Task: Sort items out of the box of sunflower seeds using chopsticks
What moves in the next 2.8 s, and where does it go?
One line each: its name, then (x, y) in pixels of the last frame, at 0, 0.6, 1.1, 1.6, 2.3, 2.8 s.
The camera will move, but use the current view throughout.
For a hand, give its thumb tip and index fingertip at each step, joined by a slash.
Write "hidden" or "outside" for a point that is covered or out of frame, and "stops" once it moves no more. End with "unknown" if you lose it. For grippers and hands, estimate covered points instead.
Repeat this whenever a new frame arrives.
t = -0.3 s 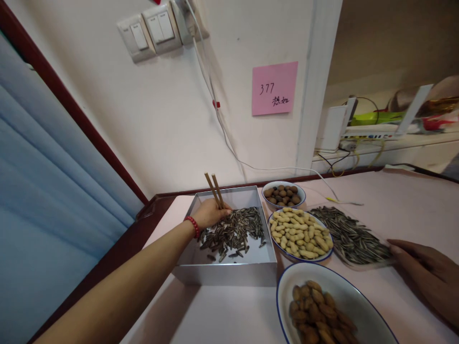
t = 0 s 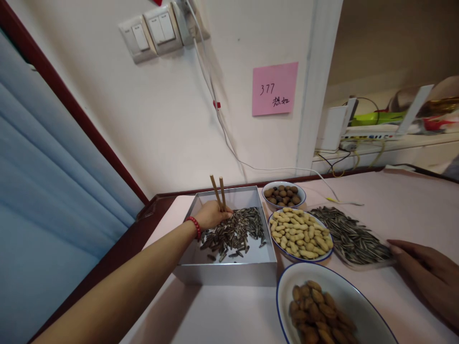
pair of wooden chopsticks: (220, 197) (220, 193) (215, 190) (201, 181) (301, 161) (227, 164)
left hand: (231, 215)/(234, 215) (231, 214)/(231, 218) (232, 211)/(230, 215) (227, 192)/(228, 196) (342, 183)/(339, 188) (265, 178)/(261, 180)
right hand: (392, 248)/(387, 245) (393, 247)/(387, 246) (393, 248)/(388, 246) (392, 245)/(383, 241) (393, 242)/(382, 237) (392, 245)/(384, 241)

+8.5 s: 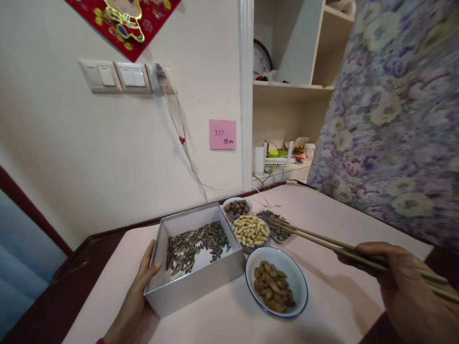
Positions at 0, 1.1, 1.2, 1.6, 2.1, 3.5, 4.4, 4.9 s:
pair of wooden chopsticks: (366, 259) (244, 235) (229, 229) (217, 221) (217, 222) (221, 224) (212, 227) (212, 225)
left hand: (161, 255)/(153, 241) (160, 266)/(166, 254) (160, 265)/(166, 256) (157, 265)/(164, 256) (157, 264)/(162, 254) (156, 267)/(162, 254) (159, 264)/(165, 253) (160, 263)/(167, 254)
right hand: (388, 250)/(362, 248) (247, 228)/(243, 239) (232, 219)/(233, 232) (213, 209)/(217, 219) (211, 214)/(215, 217) (211, 218)/(215, 227) (207, 221)/(213, 231) (207, 215)/(211, 219)

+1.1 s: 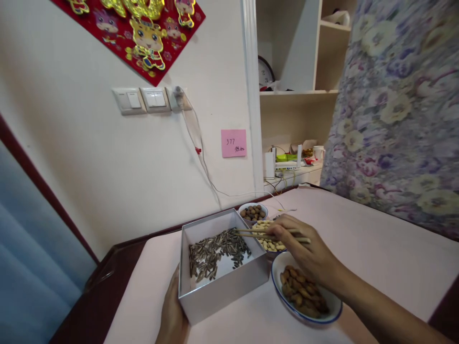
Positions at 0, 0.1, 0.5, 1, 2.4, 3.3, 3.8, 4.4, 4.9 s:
pair of wooden chopsticks: (273, 235) (255, 230) (238, 225) (238, 226) (244, 227) (235, 231) (235, 229) (317, 205) (245, 221)
right hand: (276, 228)/(271, 239) (257, 221)/(259, 234) (234, 214)/(238, 223) (232, 218)/(235, 222) (235, 222)/(238, 231) (230, 225)/(236, 235) (229, 219)/(232, 223) (325, 193)/(320, 199) (246, 211)/(246, 219)

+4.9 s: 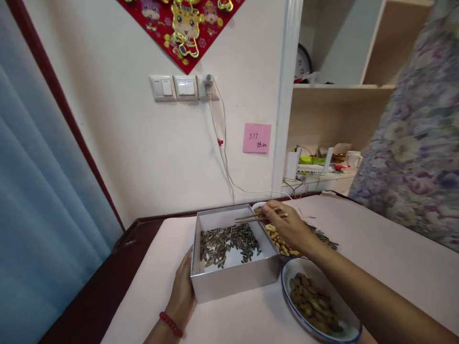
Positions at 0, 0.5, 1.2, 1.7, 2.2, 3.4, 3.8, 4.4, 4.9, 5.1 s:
pair of wooden chopsticks: (260, 217) (240, 222) (245, 223) (262, 219) (348, 210) (254, 224) (254, 225) (254, 222) (349, 217) (351, 223)
right hand: (263, 207)/(262, 215) (234, 216)/(239, 221) (238, 217)/(242, 224) (267, 209)/(264, 218) (364, 202)/(353, 206) (248, 216)/(252, 225) (247, 216)/(251, 226) (253, 212)/(255, 223) (370, 209)/(358, 213) (366, 211)/(356, 216)

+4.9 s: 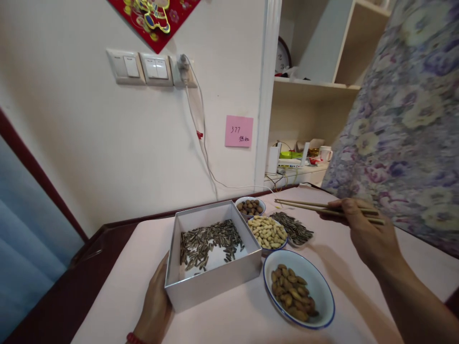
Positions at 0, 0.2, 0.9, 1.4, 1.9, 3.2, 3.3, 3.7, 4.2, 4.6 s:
pair of wooden chopsticks: (326, 209) (328, 215) (198, 260) (216, 232) (232, 219) (236, 219) (237, 219) (262, 213) (335, 209) (282, 212)
right hand: (345, 200)/(334, 204) (341, 203)/(332, 208) (191, 251)/(198, 262) (206, 222)/(208, 235) (230, 208)/(235, 217) (232, 208)/(236, 218) (234, 207)/(237, 217) (272, 199)/(266, 209) (351, 200)/(339, 205) (292, 201)/(283, 209)

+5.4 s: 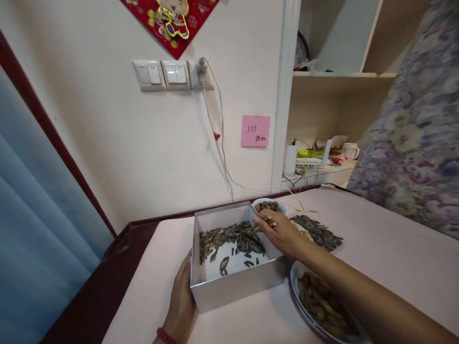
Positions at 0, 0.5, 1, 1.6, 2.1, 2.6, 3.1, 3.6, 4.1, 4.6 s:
pair of wooden chopsticks: (263, 225) (298, 213) (345, 212) (276, 219) (260, 222) (264, 222) (368, 213) (383, 225) (273, 229) (266, 232)
right hand: (255, 218)/(258, 228) (307, 205)/(299, 214) (355, 203)/(346, 208) (278, 210)/(277, 220) (254, 213)/(260, 222) (266, 209)/(269, 221) (388, 200)/(368, 207) (403, 214)/(383, 218) (275, 220)/(275, 231) (257, 225)/(260, 233)

